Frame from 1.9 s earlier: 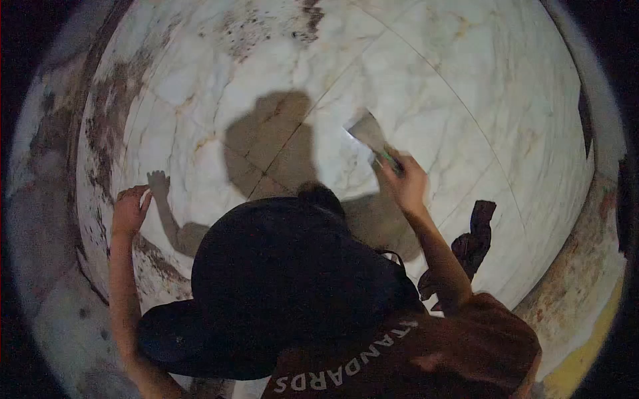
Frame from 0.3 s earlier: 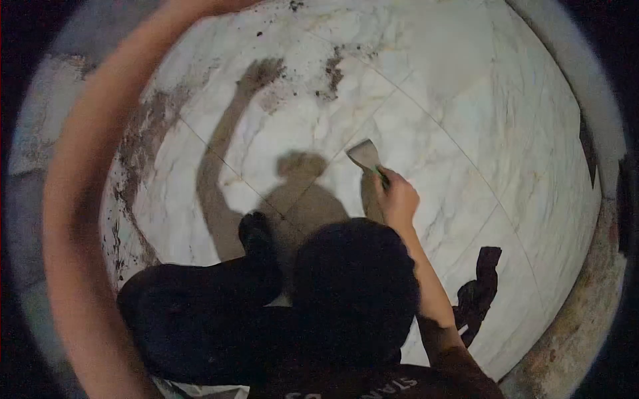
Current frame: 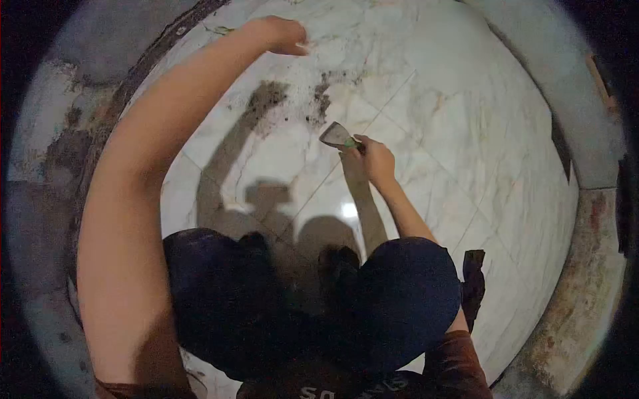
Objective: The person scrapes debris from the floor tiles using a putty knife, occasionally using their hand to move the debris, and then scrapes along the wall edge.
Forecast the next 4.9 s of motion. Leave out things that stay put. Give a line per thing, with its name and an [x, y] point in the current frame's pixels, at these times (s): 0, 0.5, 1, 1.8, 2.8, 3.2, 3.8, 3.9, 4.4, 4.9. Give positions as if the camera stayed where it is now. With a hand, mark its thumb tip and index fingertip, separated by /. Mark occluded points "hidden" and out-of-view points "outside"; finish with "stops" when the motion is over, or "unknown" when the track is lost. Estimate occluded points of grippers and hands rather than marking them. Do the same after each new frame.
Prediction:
putty knife with green handle: [344, 140] [351, 135] [356, 143] [270, 81] [271, 136] [298, 160] [301, 162] [280, 138] [360, 143] [267, 43]
left hand: [301, 52]/[295, 41] [252, 137]/[254, 128] [229, 193]/[227, 185] [228, 200]/[221, 189] [229, 215]/[223, 209] [223, 211]/[221, 204] [220, 214]/[208, 203] [227, 213]/[216, 202] [216, 207]/[212, 198] [201, 140]/[203, 124]
right hand: [358, 149]/[361, 142] [363, 145]/[366, 136] [360, 146]/[368, 142] [282, 86]/[287, 81] [280, 137]/[283, 129] [300, 152]/[304, 144] [302, 160]/[314, 150] [283, 144]/[292, 135] [359, 139]/[368, 133] [278, 47]/[287, 41]

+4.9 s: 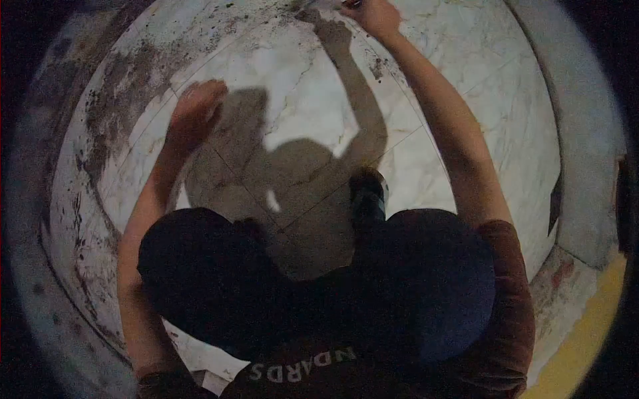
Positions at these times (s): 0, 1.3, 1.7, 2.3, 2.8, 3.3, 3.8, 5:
putty knife with green handle: [334, 4] hidden [332, 31] [283, 5] [371, 126] [270, 21] [292, 70] [296, 105]
left hand: [217, 108]/[223, 89] [280, 159]/[276, 145] [287, 128]/[289, 111] [233, 135]/[223, 117] [238, 141]/[225, 119] [229, 146]/[217, 129] [235, 145]/[221, 127] [233, 145]/[214, 126]
right hand: [347, 16]/[360, 11] [418, 150]/[423, 139] [343, 47]/[349, 44] [293, 13]/[300, 9] [376, 134]/[373, 122] [280, 25]/[291, 22] [309, 85]/[304, 74] [310, 111]/[304, 98]

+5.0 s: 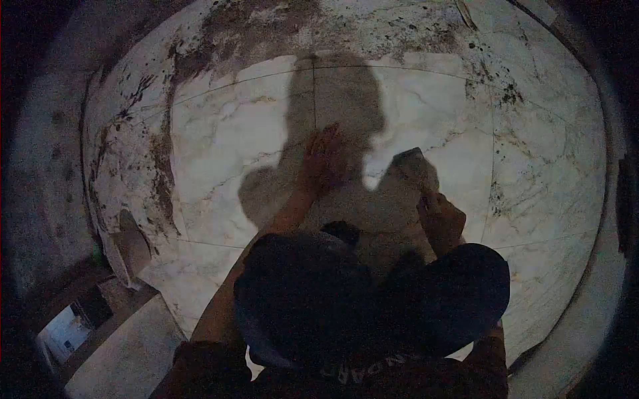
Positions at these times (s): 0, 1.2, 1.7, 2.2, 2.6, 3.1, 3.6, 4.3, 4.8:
putty knife with green handle: [419, 178] [400, 156] [397, 147] [376, 117] [422, 170] [469, 251] [516, 201] [490, 254] [495, 250]
left hand: [343, 162]/[341, 134] [343, 157]/[337, 135] [342, 158]/[334, 131] [343, 161]/[336, 130] [343, 157]/[337, 130] [353, 169]/[349, 136] [345, 158]/[355, 138] [354, 152]/[349, 132] [337, 165]/[336, 146]
right hand: [425, 193]/[429, 178] [406, 175]/[407, 166] [400, 159]/[402, 146] [383, 132]/[386, 131] [423, 177]/[426, 162] [466, 271]/[471, 264] [511, 221]/[515, 220] [494, 252]/[497, 254] [500, 245]/[505, 247]

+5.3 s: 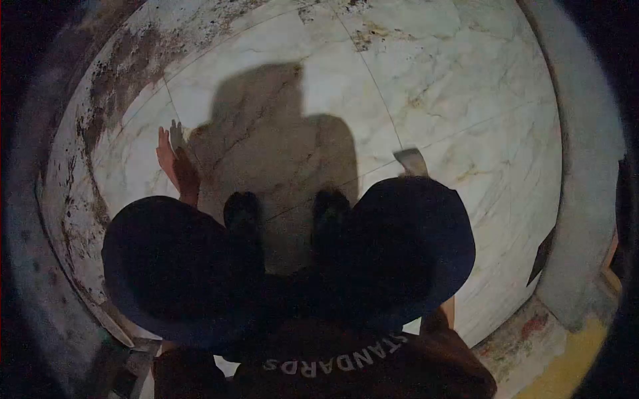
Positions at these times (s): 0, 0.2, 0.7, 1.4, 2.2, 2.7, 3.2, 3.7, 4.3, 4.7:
putty knife with green handle: [414, 165] [431, 150] [444, 166] [406, 120] [379, 36] [351, 24] [346, 30] [363, 79] [284, 24] outside
left hand: [180, 146]/[168, 129] [185, 148]/[173, 135] [184, 195]/[178, 174] [208, 182]/[201, 174] [249, 119]/[250, 99] [195, 70]/[186, 61] [197, 75]/[179, 66] stops
right hand: [426, 186]/[434, 181] [430, 165]/[437, 161] [450, 182]/[454, 176] [410, 136]/[417, 130] [391, 59]/[401, 54] [366, 43]/[374, 40] [355, 43]/[361, 39] [378, 82]/[380, 81] [290, 27]/[296, 19] outside

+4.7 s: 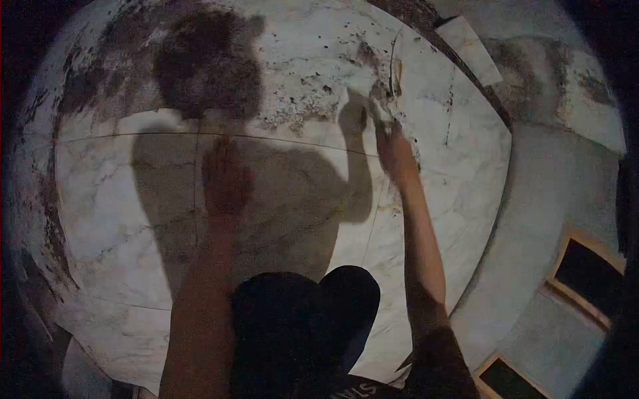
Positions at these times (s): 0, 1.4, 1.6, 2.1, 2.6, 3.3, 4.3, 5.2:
putty knife with green handle: [377, 106] [385, 172] [418, 117] [412, 139] [400, 205] [415, 192] [409, 247] [398, 295]
right hand: [375, 130]/[385, 123] [385, 181]/[391, 173] [415, 134]/[419, 133] [411, 163]/[415, 158] [396, 226]/[400, 221] [413, 223]/[419, 215] [407, 261]/[408, 258] [396, 306]/[398, 302]

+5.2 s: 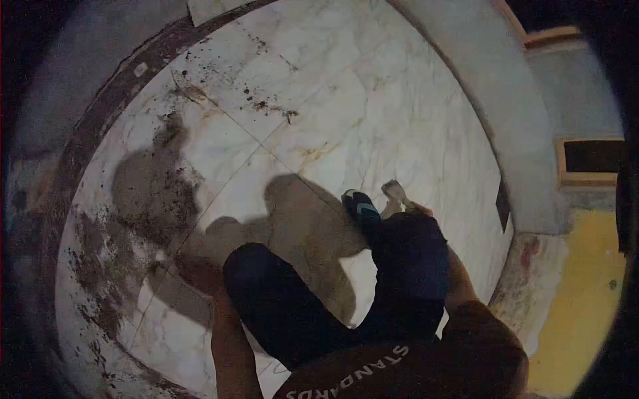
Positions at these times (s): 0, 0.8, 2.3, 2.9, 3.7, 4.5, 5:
putty knife with green handle: [400, 198] [371, 139] [353, 94] [311, 104] [310, 121] [216, 89] [211, 103]
left hand: [195, 258]/[176, 256] [166, 258]/[160, 257] [259, 104]/[243, 101] [238, 149]/[223, 145] [236, 153]/[218, 150] stops
right hand: [408, 208]/[407, 202] [381, 148]/[381, 140] [364, 105]/[361, 97] [329, 118]/[321, 108] [325, 128]/[313, 117] [235, 94]/[229, 89] [231, 107]/[221, 101]

